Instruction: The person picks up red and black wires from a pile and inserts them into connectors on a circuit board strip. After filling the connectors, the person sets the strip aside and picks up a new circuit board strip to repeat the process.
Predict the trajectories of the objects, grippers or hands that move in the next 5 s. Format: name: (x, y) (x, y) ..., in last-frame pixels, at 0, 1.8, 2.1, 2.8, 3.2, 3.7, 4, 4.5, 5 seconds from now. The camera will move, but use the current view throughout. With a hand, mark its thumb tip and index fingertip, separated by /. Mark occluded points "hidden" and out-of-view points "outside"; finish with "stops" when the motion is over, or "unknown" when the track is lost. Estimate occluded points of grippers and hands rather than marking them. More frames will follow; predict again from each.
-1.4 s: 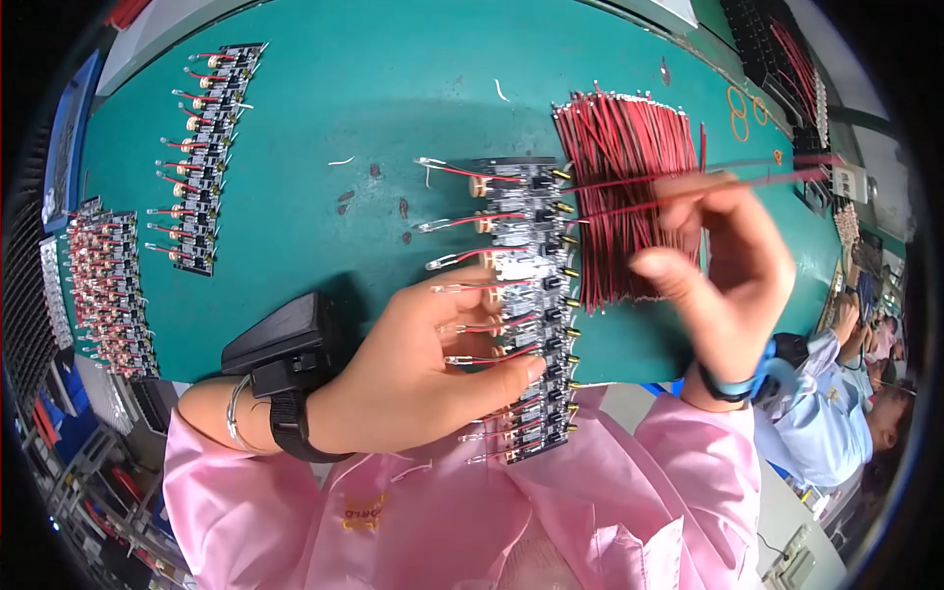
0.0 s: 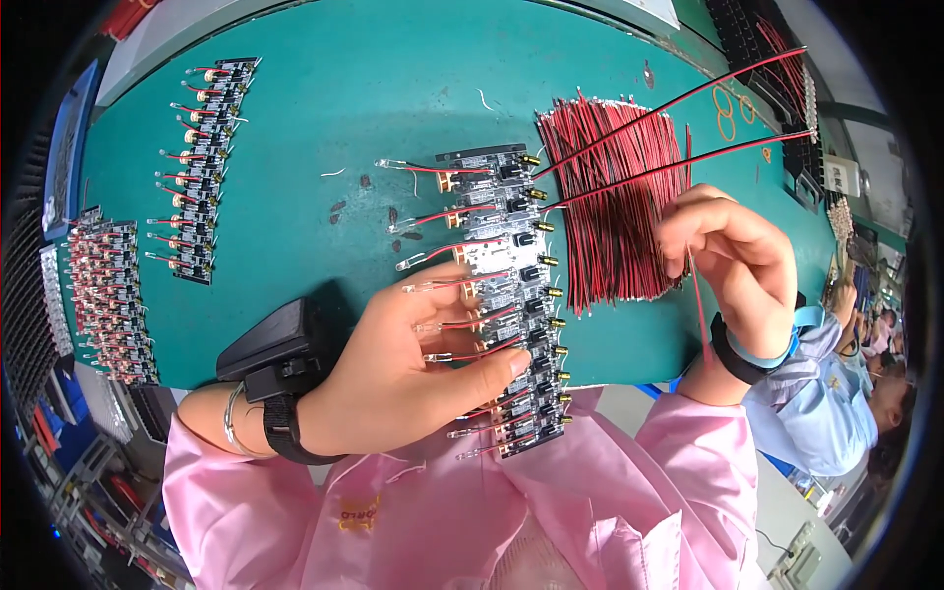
red and black wire: (696, 288) (666, 236) (704, 256) (702, 253) (703, 258) (698, 272) (695, 281) (695, 294) (693, 312)
right hand: (677, 256)/(668, 226) (684, 233)/(720, 194) (707, 262)/(677, 210) (616, 247)/(604, 221) (606, 258)/(612, 229) (602, 262)/(614, 245) (592, 268)/(604, 255) (598, 274)/(613, 269) (595, 270)/(613, 269)

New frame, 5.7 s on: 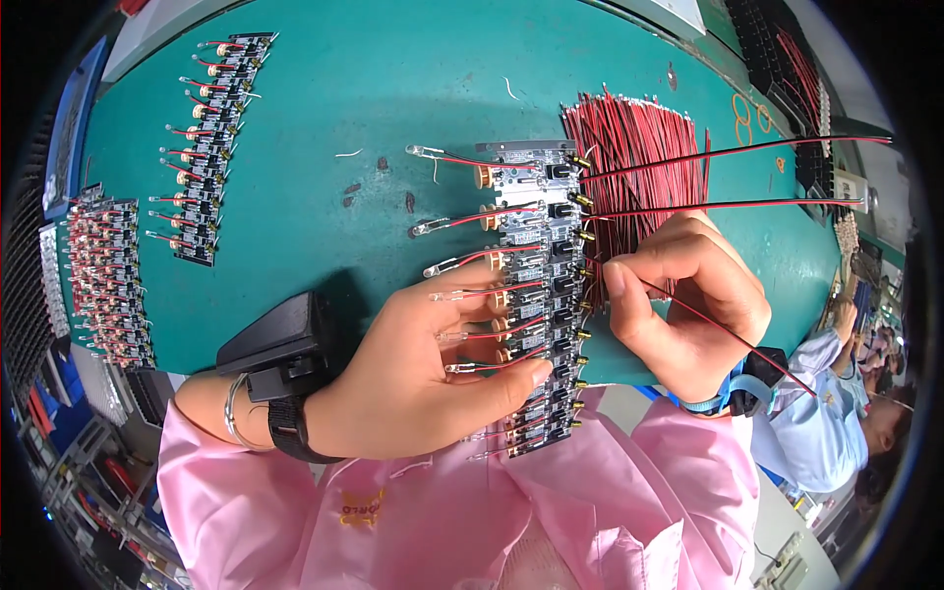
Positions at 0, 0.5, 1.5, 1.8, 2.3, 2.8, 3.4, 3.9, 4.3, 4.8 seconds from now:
black circuit board strip: (544, 296) (543, 296) (543, 295) (543, 298) (516, 278) (516, 279) (510, 271) (513, 269) (523, 274) (527, 280)
red and black wire: (712, 322) (713, 324) (703, 335) (707, 335) (668, 148) (672, 153) (672, 135) (677, 136) (701, 174) (709, 199)
red and black wire: hidden hidden hidden hidden hidden hidden (718, 235) (678, 212) (714, 254) (706, 287)
right hand: (608, 276)/(629, 271) (608, 278)/(631, 275) (604, 275)/(629, 272) (603, 274)/(625, 273) (672, 187)/(681, 190) (644, 216)/(656, 215) (660, 252)/(652, 240) (621, 233)/(630, 215) (632, 254)/(646, 249) (594, 275)/(608, 259)

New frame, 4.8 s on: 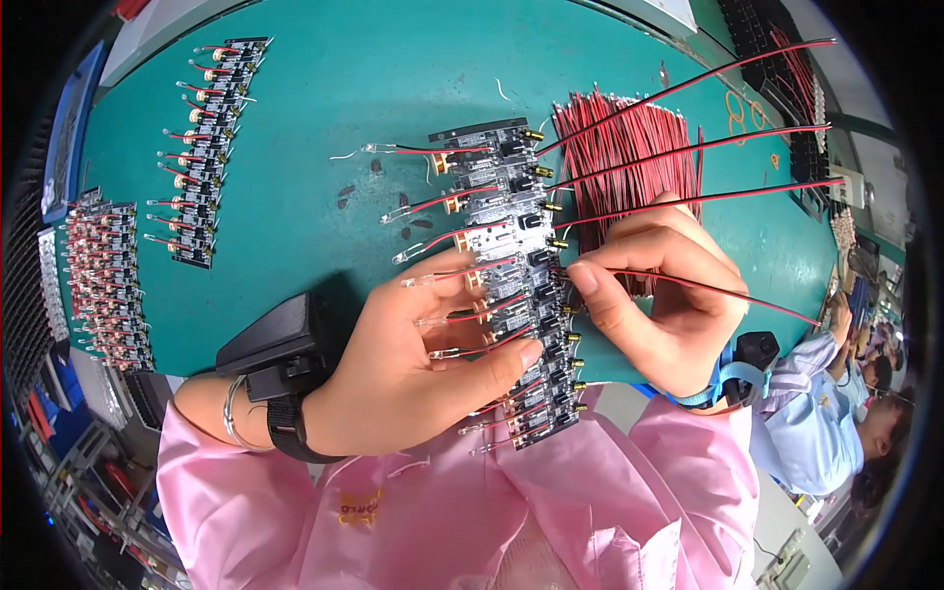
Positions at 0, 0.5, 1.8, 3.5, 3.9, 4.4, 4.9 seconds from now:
black circuit board strip: (521, 280) (521, 280) (522, 282) (504, 269) (498, 266) stops
red and black wire: (701, 198) (702, 201) (701, 206) (651, 137) (653, 115) (650, 109) (653, 118)
red and black wire: (698, 285) (702, 276) (699, 317) (681, 206) (686, 189) (684, 186) (683, 195)
red and black wire: hidden hidden hidden hidden (638, 253) (680, 238) (696, 215)
left hand: (534, 358)/(528, 272) (530, 356)/(529, 269) (531, 357)/(539, 289) (519, 325)/(506, 254) (517, 322)/(507, 258) (515, 319)/(507, 259) (514, 324)/(502, 251)
right hand: (586, 274)/(600, 259) (591, 273)/(612, 264) (593, 271)/(611, 270) (580, 258)/(564, 236) (632, 253)/(631, 235) (633, 232)/(648, 207) (625, 245)/(645, 212)

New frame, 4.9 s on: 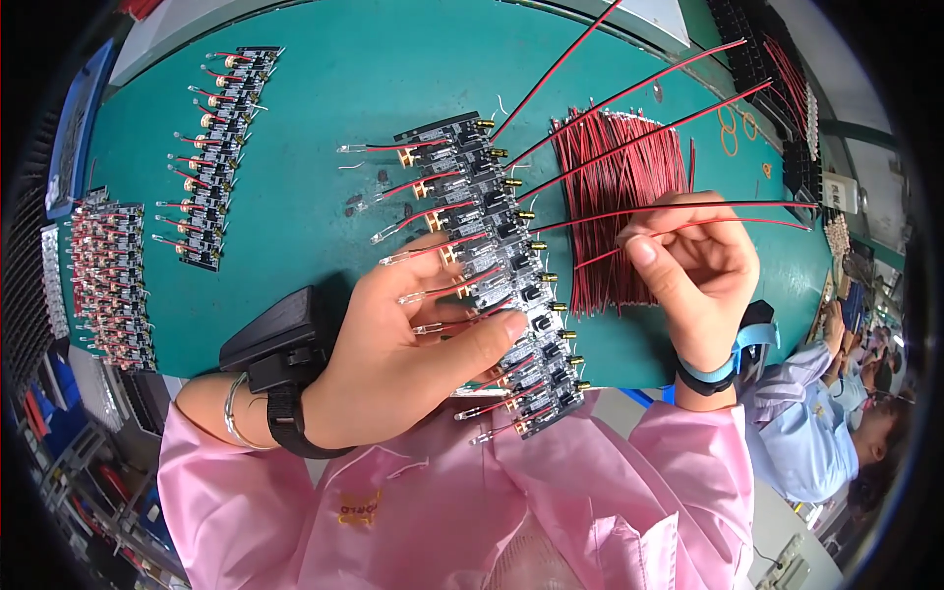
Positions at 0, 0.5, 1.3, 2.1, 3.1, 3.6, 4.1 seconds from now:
black circuit board strip: (503, 271) (509, 276) (513, 272) (515, 276) (519, 279) (522, 276) (525, 272)
red and black wire: (649, 133) (661, 153) (663, 155) (671, 164) (672, 168) (674, 169) (678, 161)
red and black wire: (677, 205) (683, 226) (687, 226) (690, 237) stops
red and black wire: (690, 224) (691, 270) (693, 274) (690, 285) (663, 269) (700, 274) (702, 276)
left hand: (519, 328)/(507, 260) (523, 337)/(519, 273) (524, 333)/(522, 272) (529, 338)/(526, 277) (534, 340)/(533, 281) (535, 338)/(532, 275) (543, 334)/(537, 269)
right hand: (623, 253)/(642, 222) (598, 288)/(618, 258) (594, 277)/(606, 256) (597, 282)/(611, 266) (589, 279)/(607, 263) (579, 284)/(601, 270) (586, 281)/(604, 272)

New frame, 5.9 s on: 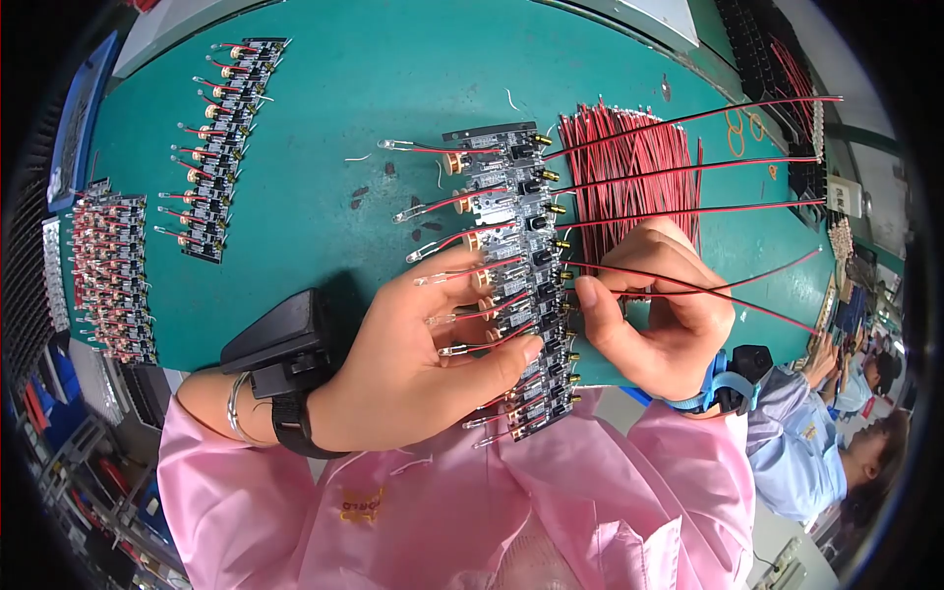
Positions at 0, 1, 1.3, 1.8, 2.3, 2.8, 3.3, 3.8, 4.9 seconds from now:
red and black wire: (693, 211) (682, 192) (678, 190) (674, 171) (650, 140) (651, 137) (653, 137) (655, 136) hidden
red and black wire: (698, 289) (682, 298) (681, 255) (684, 207) (668, 172) (671, 173) (673, 173) (675, 172) hidden
red and black wire: (708, 289) (687, 256) (678, 244) (666, 242) (660, 213) (663, 213) (664, 214) (665, 216) hidden
red and black wire: hidden hidden hidden hidden hidden hidden (750, 166) (750, 199) hidden
left hand: (532, 353)/(537, 275) (533, 342)/(537, 287) (532, 345)/(537, 292) (529, 341)/(526, 271) (524, 322)/(519, 265) (525, 325)/(518, 264) unknown
right hand: (588, 284)/(606, 288) (585, 283)/(601, 277) (610, 267)/(618, 237) (619, 252)/(635, 198) (629, 247)/(650, 244) (642, 242)/(656, 244) (714, 187)/(734, 173) (701, 223)/(715, 204) (713, 244)/(698, 173)

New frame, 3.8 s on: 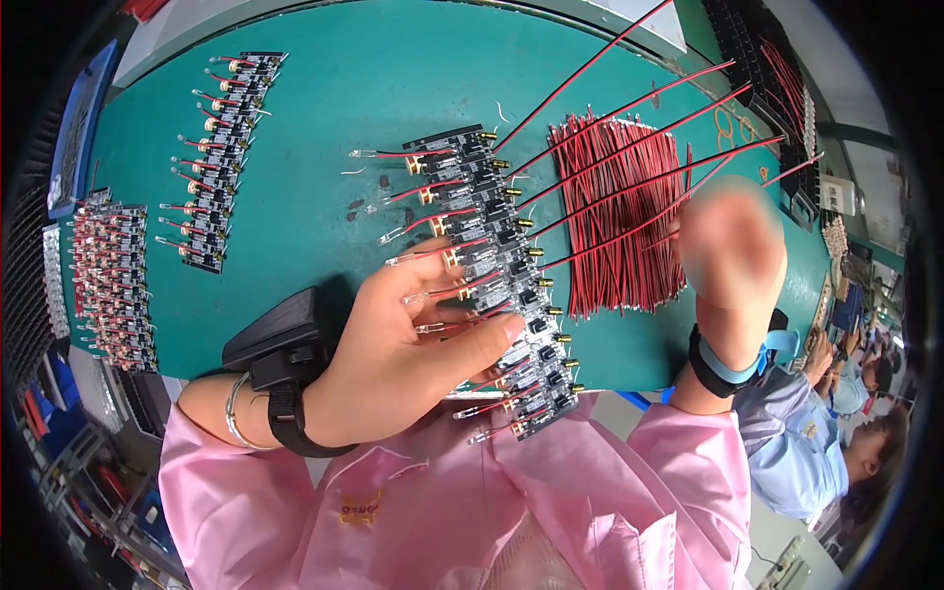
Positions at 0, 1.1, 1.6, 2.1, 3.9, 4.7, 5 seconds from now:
red and black wire: (637, 142) hidden (621, 120) (648, 125) hidden hidden (648, 136)
red and black wire: (658, 176) hidden (646, 158) (672, 175) hidden hidden (674, 194)
red and black wire: (649, 220) hidden (641, 198) (669, 207) hidden hidden (664, 215)
red and black wire: (736, 199) hidden (754, 167) (686, 255) (659, 252) (690, 282) (693, 296)
right hand: (688, 225)/(701, 206) (700, 245)/(683, 176) (753, 166)/(740, 153) (633, 263)/(650, 246) (580, 321)/(604, 285) (587, 292)/(640, 263) (583, 297)/(631, 278)

